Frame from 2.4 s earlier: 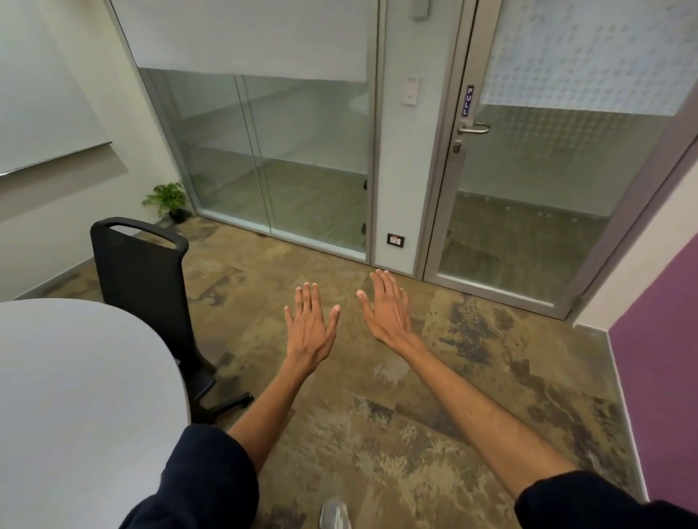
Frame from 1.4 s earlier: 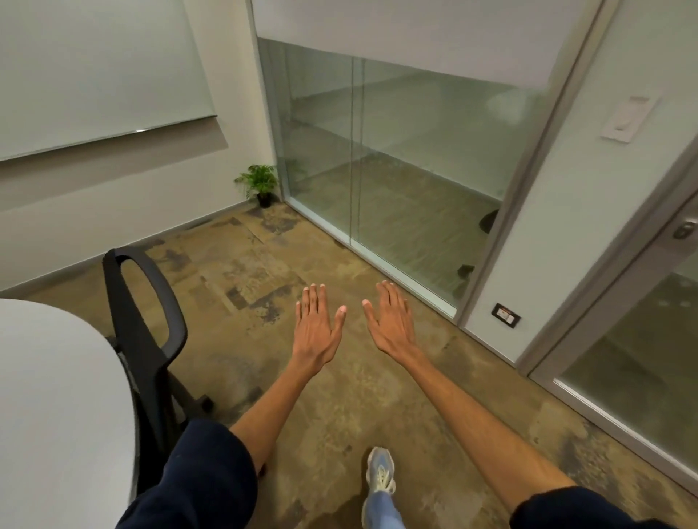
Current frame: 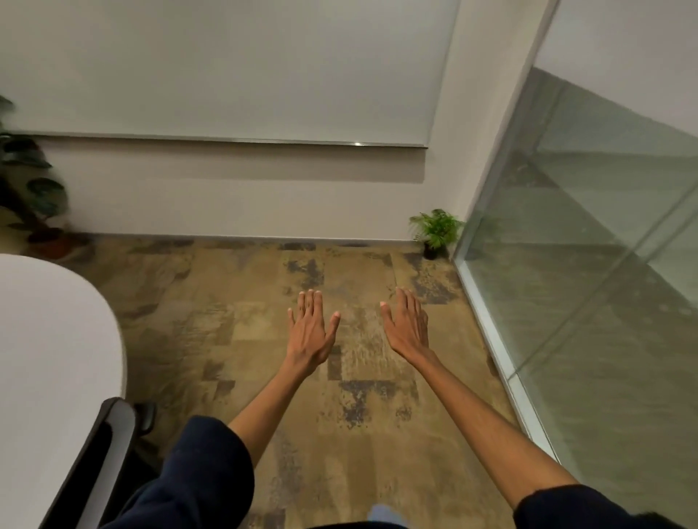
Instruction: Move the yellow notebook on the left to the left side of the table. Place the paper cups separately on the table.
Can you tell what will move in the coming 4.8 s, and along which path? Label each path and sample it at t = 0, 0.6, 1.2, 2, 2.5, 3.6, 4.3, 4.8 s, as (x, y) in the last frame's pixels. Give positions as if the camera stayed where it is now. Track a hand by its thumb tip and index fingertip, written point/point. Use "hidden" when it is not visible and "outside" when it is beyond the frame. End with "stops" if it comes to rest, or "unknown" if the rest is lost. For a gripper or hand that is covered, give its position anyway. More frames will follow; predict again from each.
left hand: (336, 312)/(314, 291) (255, 230)/(236, 221) (190, 189)/(169, 185) (105, 161)/(84, 164) (24, 151)/(3, 154) outside outside outside
right hand: (386, 303)/(400, 289) (294, 218)/(303, 209) (222, 174)/(227, 167) (131, 157)/(134, 152) (43, 147)/(46, 144) outside outside outside

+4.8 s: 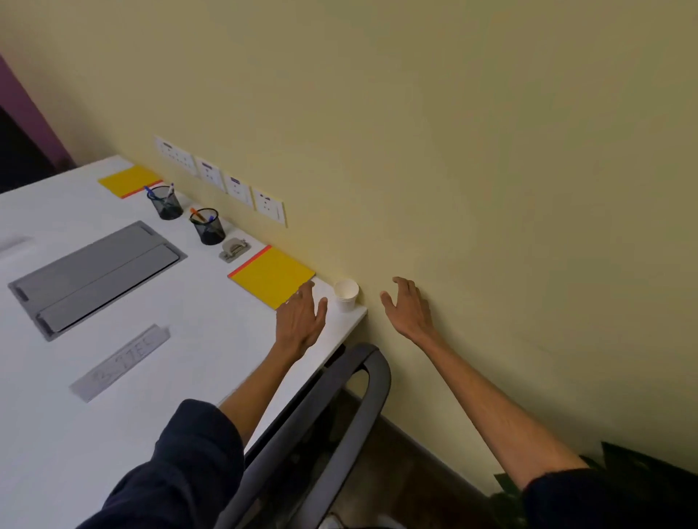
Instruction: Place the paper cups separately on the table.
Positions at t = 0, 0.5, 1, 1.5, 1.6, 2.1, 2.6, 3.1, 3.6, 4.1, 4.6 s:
white paper cup: (346, 291) (346, 291) (342, 293) (324, 287) (314, 287) (250, 319) (128, 406) outside outside outside outside
white paper cup: (346, 299) (346, 299) (344, 302) (320, 295) (310, 296) (243, 329) (114, 425) outside outside outside outside
left hand: (322, 296)/(310, 284) (325, 317)/(317, 305) (355, 303)/(326, 282) (339, 291)/(313, 280) (330, 290)/(303, 278) (270, 326)/(242, 303) (148, 425)/(97, 407) outside outside outside outside
right hand: (385, 292)/(396, 280) (356, 301)/(360, 282) (352, 301)/(346, 276) (343, 291)/(335, 277) (334, 284)/(324, 276) (254, 316)/(251, 312) (132, 405)/(127, 388) outside outside outside outside

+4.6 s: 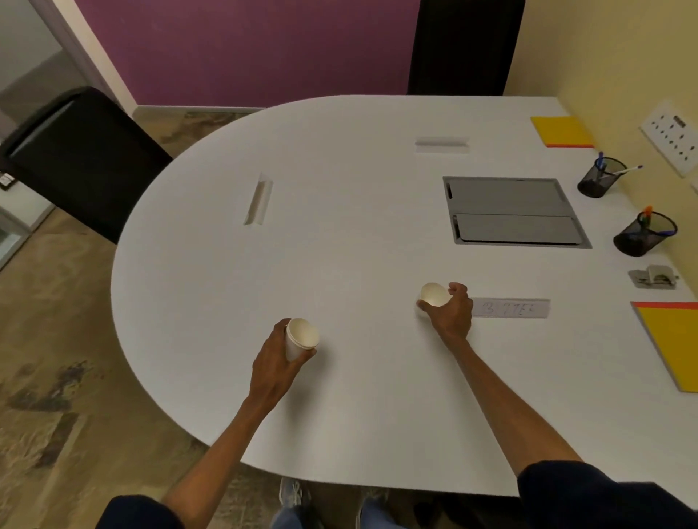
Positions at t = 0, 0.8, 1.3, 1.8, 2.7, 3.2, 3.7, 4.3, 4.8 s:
white paper cup: (302, 336) (316, 313) (277, 313) (166, 361) outside outside outside outside (100, 160)
white paper cup: (298, 344) (313, 327) (281, 320) (193, 359) outside outside outside (26, 207) (109, 192)
left hand: (317, 350)/(295, 324) (329, 334)/(311, 308) (303, 325)/(277, 297) (220, 359)/(185, 336) outside outside outside (26, 220)/(32, 199) (107, 204)/(115, 185)
right hand: (419, 303)/(451, 287) (412, 304)/(443, 283) (289, 309)/(295, 292) (192, 356)/(200, 330) outside outside outside (32, 183)/(60, 174) (148, 182)/(176, 180)

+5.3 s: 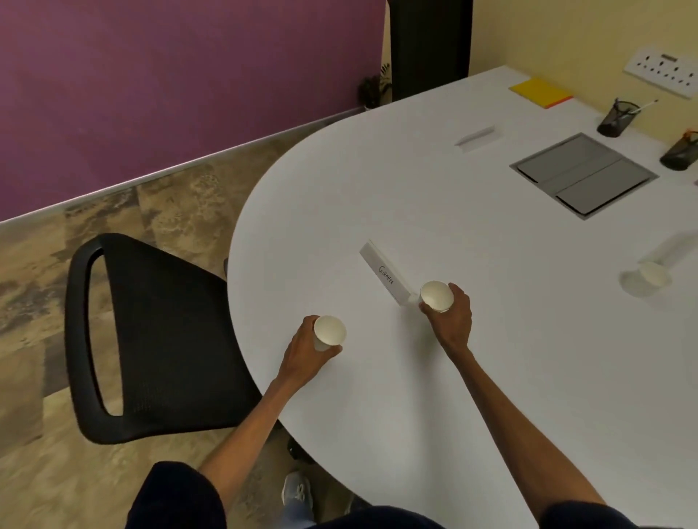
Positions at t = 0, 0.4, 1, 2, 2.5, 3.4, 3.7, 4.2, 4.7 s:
white paper cup: (435, 299) (430, 303) (426, 314) stops
white paper cup: (327, 334) (315, 329) (317, 332) (207, 302) outside outside outside (32, 162) (122, 111)
left hand: (342, 349)/(324, 322) (330, 345)/(311, 317) (331, 347)/(313, 320) (235, 318)/(206, 281) outside outside outside (37, 179)/(25, 159) (103, 123)/(103, 112)
right hand: (420, 303)/(451, 287) (419, 310)/(446, 292) (404, 324)/(443, 296) (197, 301)/(211, 283) outside outside outside (27, 163)/(43, 149) (117, 112)/(138, 104)

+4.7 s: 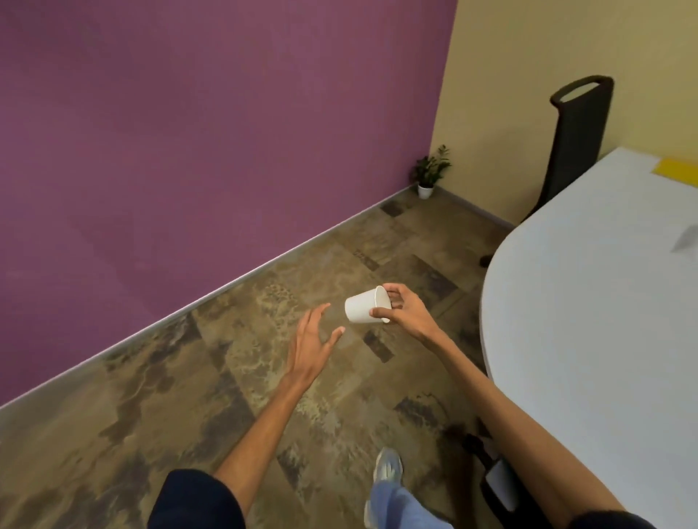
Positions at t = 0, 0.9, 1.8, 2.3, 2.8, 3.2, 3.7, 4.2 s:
white paper cup: (368, 305) (476, 204) (558, 189) (621, 202) (683, 216) (694, 231) (696, 243) (695, 245)
left hand: (343, 328)/(328, 306) (446, 203)/(444, 199) (543, 190)/(555, 183) (601, 203)/(617, 198) (648, 212)/(664, 211) (631, 228)/(650, 221) (630, 233)/(650, 223) (629, 233)/(649, 223)
right hand: (372, 313)/(382, 289) (475, 204)/(493, 199) (557, 187)/(576, 193) (615, 199)/(642, 208) (669, 212)/outside (681, 224)/outside (682, 236)/outside (681, 234)/outside

